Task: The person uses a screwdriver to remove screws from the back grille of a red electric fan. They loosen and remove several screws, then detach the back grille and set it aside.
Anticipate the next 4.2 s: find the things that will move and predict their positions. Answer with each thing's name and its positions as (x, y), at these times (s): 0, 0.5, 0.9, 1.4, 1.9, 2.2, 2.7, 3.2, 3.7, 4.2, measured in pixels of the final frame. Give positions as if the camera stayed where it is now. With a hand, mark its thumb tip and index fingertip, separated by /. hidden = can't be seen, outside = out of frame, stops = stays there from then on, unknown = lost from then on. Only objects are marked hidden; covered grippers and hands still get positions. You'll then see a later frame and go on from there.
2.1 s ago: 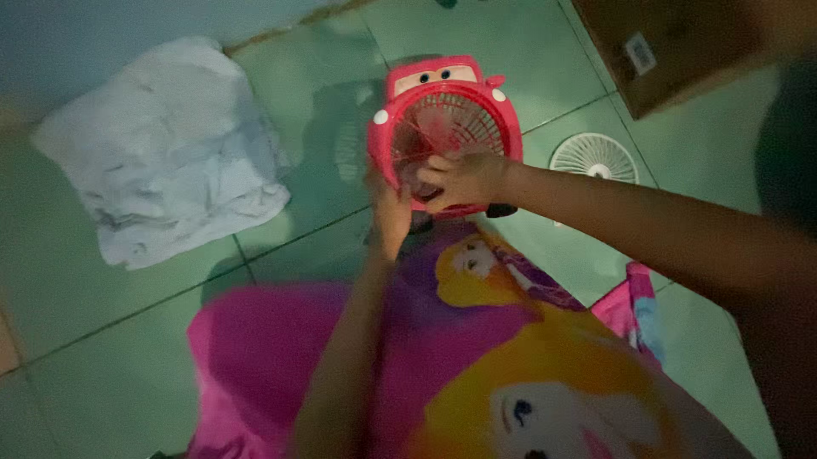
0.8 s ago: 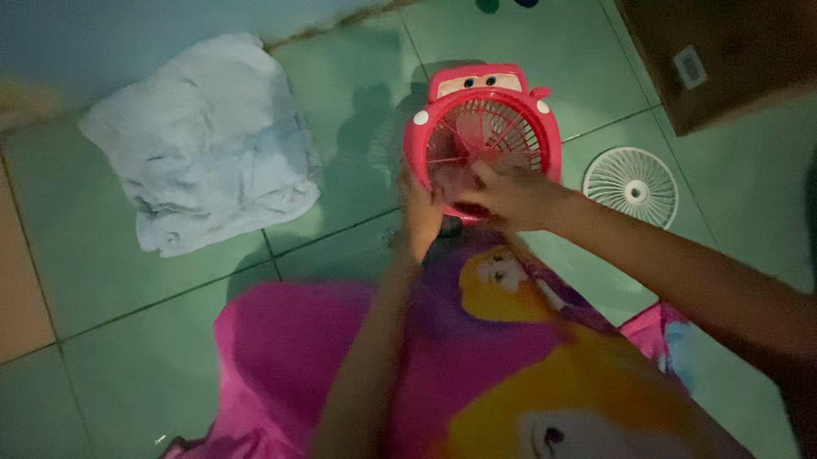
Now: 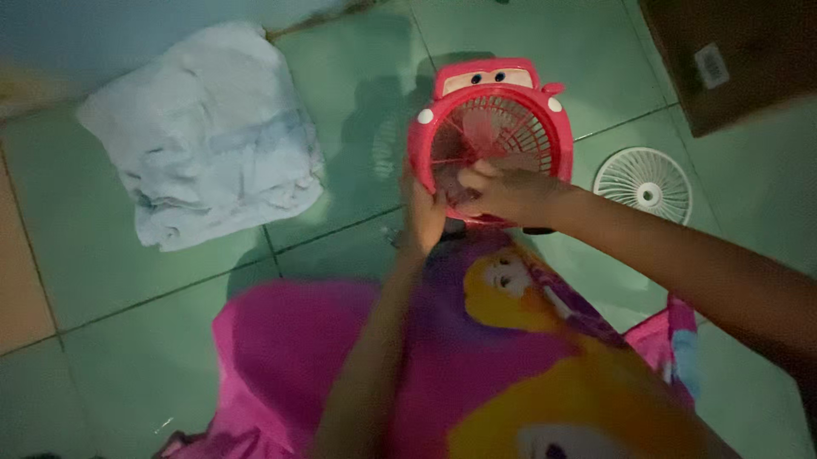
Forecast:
red car-shaped electric fan: (490, 143) (490, 140) (489, 139) (483, 134) (514, 77) (519, 84) (512, 92) (507, 96) (379, 104) (360, 99)
black and orange screwdriver: hidden hidden (493, 198) (664, 172) (655, 155) (647, 158) (653, 161) (635, 165) (612, 171) (606, 190)
left hand: (444, 183)/(424, 145) (444, 180)/(408, 150) (440, 179)/(415, 167) (434, 180)/(410, 164) (444, 140)/(410, 117) (448, 143)/(414, 120) (439, 152)/(409, 125) (433, 159)/(403, 131) (335, 167)/(297, 145) (346, 140)/(297, 119)
right hand: (496, 214)/(470, 211) (494, 204)/(475, 201) (477, 217)/(507, 197) (727, 148)/(686, 188) (712, 147)/(658, 161) (701, 143)/(649, 151) (705, 140)/(656, 157) (689, 135)/(639, 162) (660, 153)/(618, 167) (641, 173)/(627, 186)

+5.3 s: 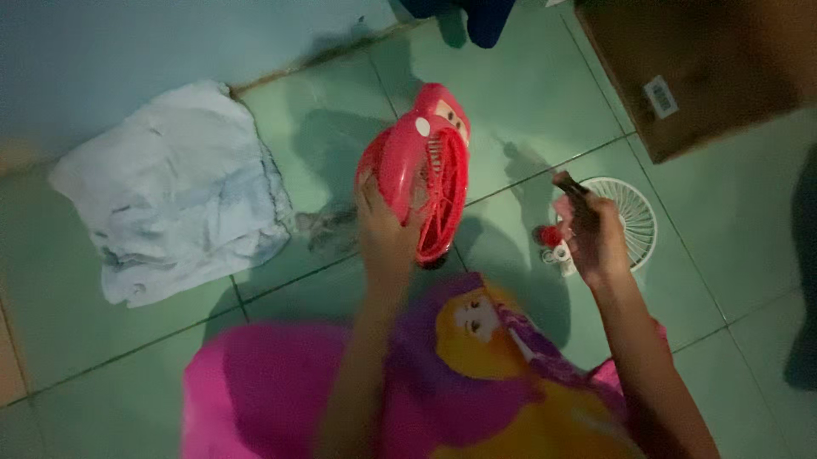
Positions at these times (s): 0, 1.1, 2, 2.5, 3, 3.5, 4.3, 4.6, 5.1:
red car-shaped electric fan: (415, 176) (403, 184) (466, 187) (425, 199) (426, 201) (438, 192) (451, 182) (438, 188) (424, 190)
black and orange screwdriver: (574, 194) (438, 145) (546, 154) (511, 177) (539, 204) (521, 181) (546, 176) (545, 166) (526, 178)
left hand: (421, 200)/(369, 165) (435, 224)/(391, 194) (429, 207)/(398, 178) (435, 234)/(370, 189) (354, 215)/(353, 215) (362, 206)/(368, 191) (384, 188)/(374, 181) (365, 188)/(363, 181) (344, 169)/(353, 179)
right hand: (593, 190)/(569, 189) (400, 183)/(407, 176) (527, 176)/(521, 169) (495, 201)/(499, 184) (532, 214)/(531, 210) (514, 180)/(502, 184) (540, 169)/(530, 177) (540, 154)/(531, 164) (518, 178)/(510, 177)

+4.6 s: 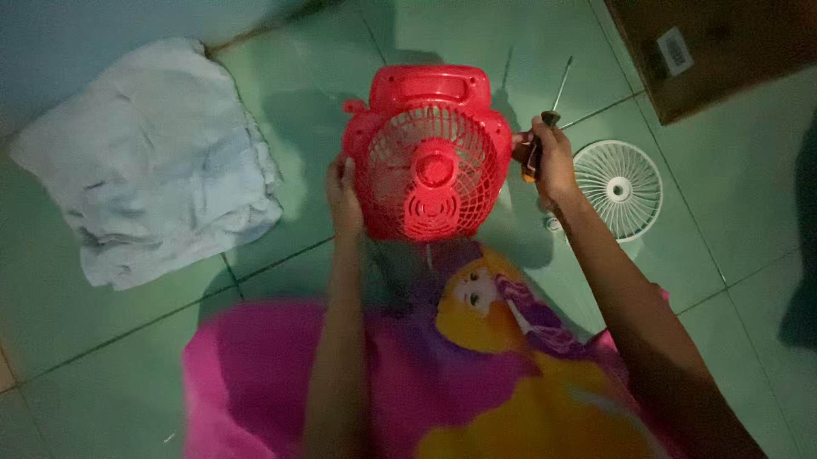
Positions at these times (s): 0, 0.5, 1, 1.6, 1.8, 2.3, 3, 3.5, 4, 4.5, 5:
red car-shaped electric fan: (428, 158) (413, 161) (404, 157) (406, 153) (407, 154) (407, 155) (418, 158) (415, 163) (415, 170) stops
black and orange screwdriver: (544, 130) (522, 144) (549, 198) (532, 188) (526, 187) (516, 181) (496, 162) (503, 163) (493, 174) stops
left hand: (348, 161)/(346, 154) (324, 141)/(335, 152) (321, 139)/(329, 147) (322, 138)/(330, 151) (320, 137)/(330, 150) (322, 137)/(333, 148) (456, 134)/(431, 105) (473, 164)/(457, 123) (471, 170)/(458, 130) (476, 167)/(459, 123) (477, 167)/(460, 125)
right hand: (538, 117)/(529, 129) (515, 144)/(505, 144) (548, 212)/(564, 196) (531, 195)/(549, 182) (524, 195)/(544, 183) (515, 191)/(526, 165) (487, 138)/(526, 146) (492, 176)/(506, 150) (480, 188)/(482, 143) (488, 175)/(513, 162) (489, 167)/(529, 168)

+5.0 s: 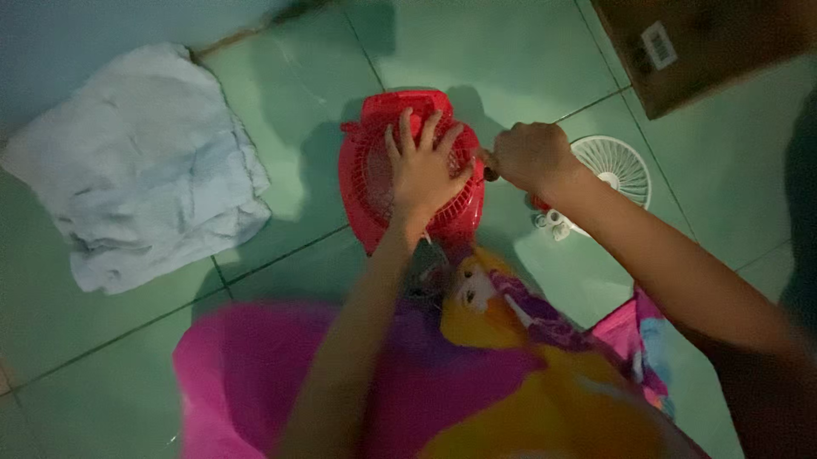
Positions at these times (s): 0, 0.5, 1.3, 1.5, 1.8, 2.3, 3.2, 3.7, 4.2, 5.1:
red car-shaped electric fan: (411, 172) (410, 176) (418, 170) (424, 169) (429, 170) (434, 171) (433, 183) (426, 185) stops
black and orange screwdriver: (492, 172) (490, 181) (519, 182) (554, 187) (568, 196) (547, 196) (507, 164) (507, 176) (497, 178) (499, 158)
left hand: (472, 167)/(454, 125) (431, 136)/(406, 110) (430, 144)/(414, 124) (437, 159)/(421, 136) (436, 159)/(421, 137) (435, 159)/(420, 137) (428, 151)/(412, 134) (426, 146)/(410, 130) (425, 146)/(409, 130) (503, 186)/(496, 161)
right hand: (484, 166)/(523, 165) (482, 167)/(517, 145) (512, 194)/(528, 166) (555, 185)/(575, 175) (573, 195)/(590, 183) (545, 201)/(568, 186) (495, 175)/(514, 160) (509, 187)/(491, 178) (490, 166)/(517, 174) (498, 168)/(503, 155)

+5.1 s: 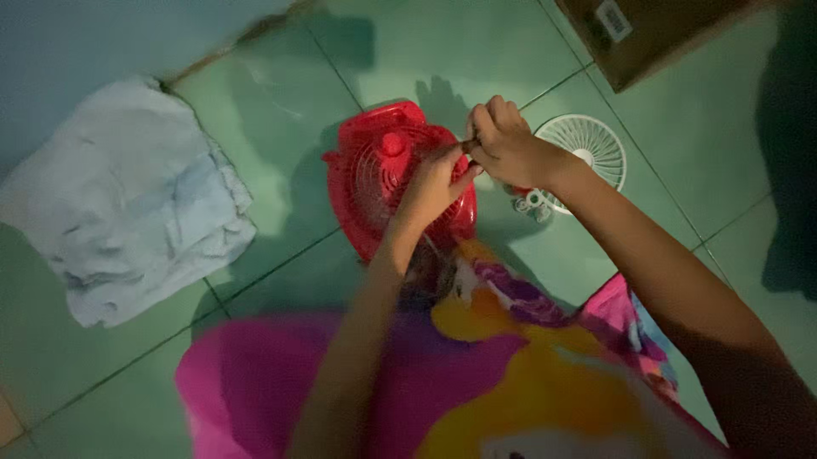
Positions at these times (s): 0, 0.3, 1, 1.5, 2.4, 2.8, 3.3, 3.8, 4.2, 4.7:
black and orange screwdriver: (470, 148) (470, 148) (473, 164) (474, 154) (469, 159) (468, 163) (467, 161) (460, 169) (474, 166) (464, 158)
left hand: (477, 174)/(468, 151) (476, 176)/(461, 160) (489, 168)/(474, 134) (473, 169)/(461, 155) (448, 162)/(435, 141) (446, 161)/(438, 143) (448, 160)/(435, 141) (464, 178)/(452, 158) (486, 169)/(465, 153) (468, 173)/(457, 151)
right hand: (470, 157)/(474, 145) (461, 150)/(480, 132) (469, 161)/(482, 143) (467, 170)/(466, 154) (456, 164)/(476, 146) (457, 173)/(466, 146) (455, 166)/(478, 150) (465, 182)/(454, 159) (495, 167)/(490, 145) (462, 174)/(463, 154)

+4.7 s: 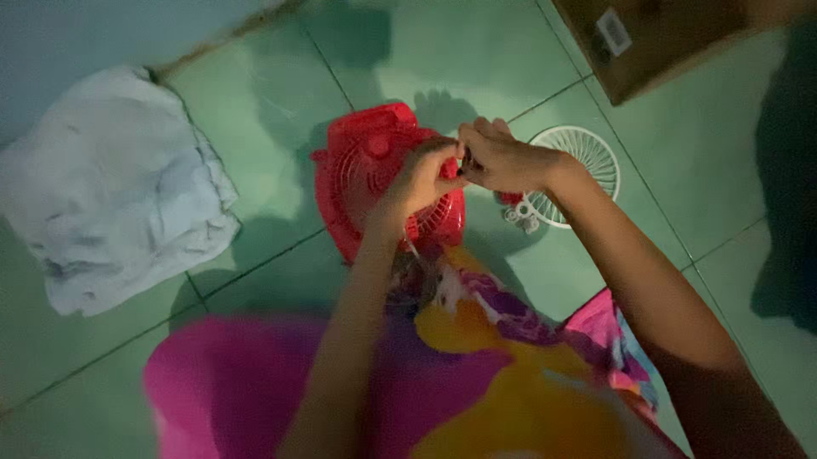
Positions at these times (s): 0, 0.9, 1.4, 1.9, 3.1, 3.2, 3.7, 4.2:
black and orange screwdriver: (466, 163) (483, 173) (466, 176) (468, 171) (488, 160) (489, 160) (489, 162) (507, 161)
left hand: (470, 178)/(460, 155) (428, 156)/(397, 126) (428, 156)/(402, 124) (428, 152)/(402, 123) (398, 140)/(376, 129) (399, 139)/(375, 129) (401, 138)/(374, 126) (400, 138)/(381, 124)
right hand: (463, 180)/(466, 160) (486, 184)/(475, 166) (462, 182)/(454, 164) (469, 180)/(462, 143) (467, 170)/(493, 150) (470, 169)/(496, 151) (470, 167)/(493, 151) (499, 159)/(516, 154)

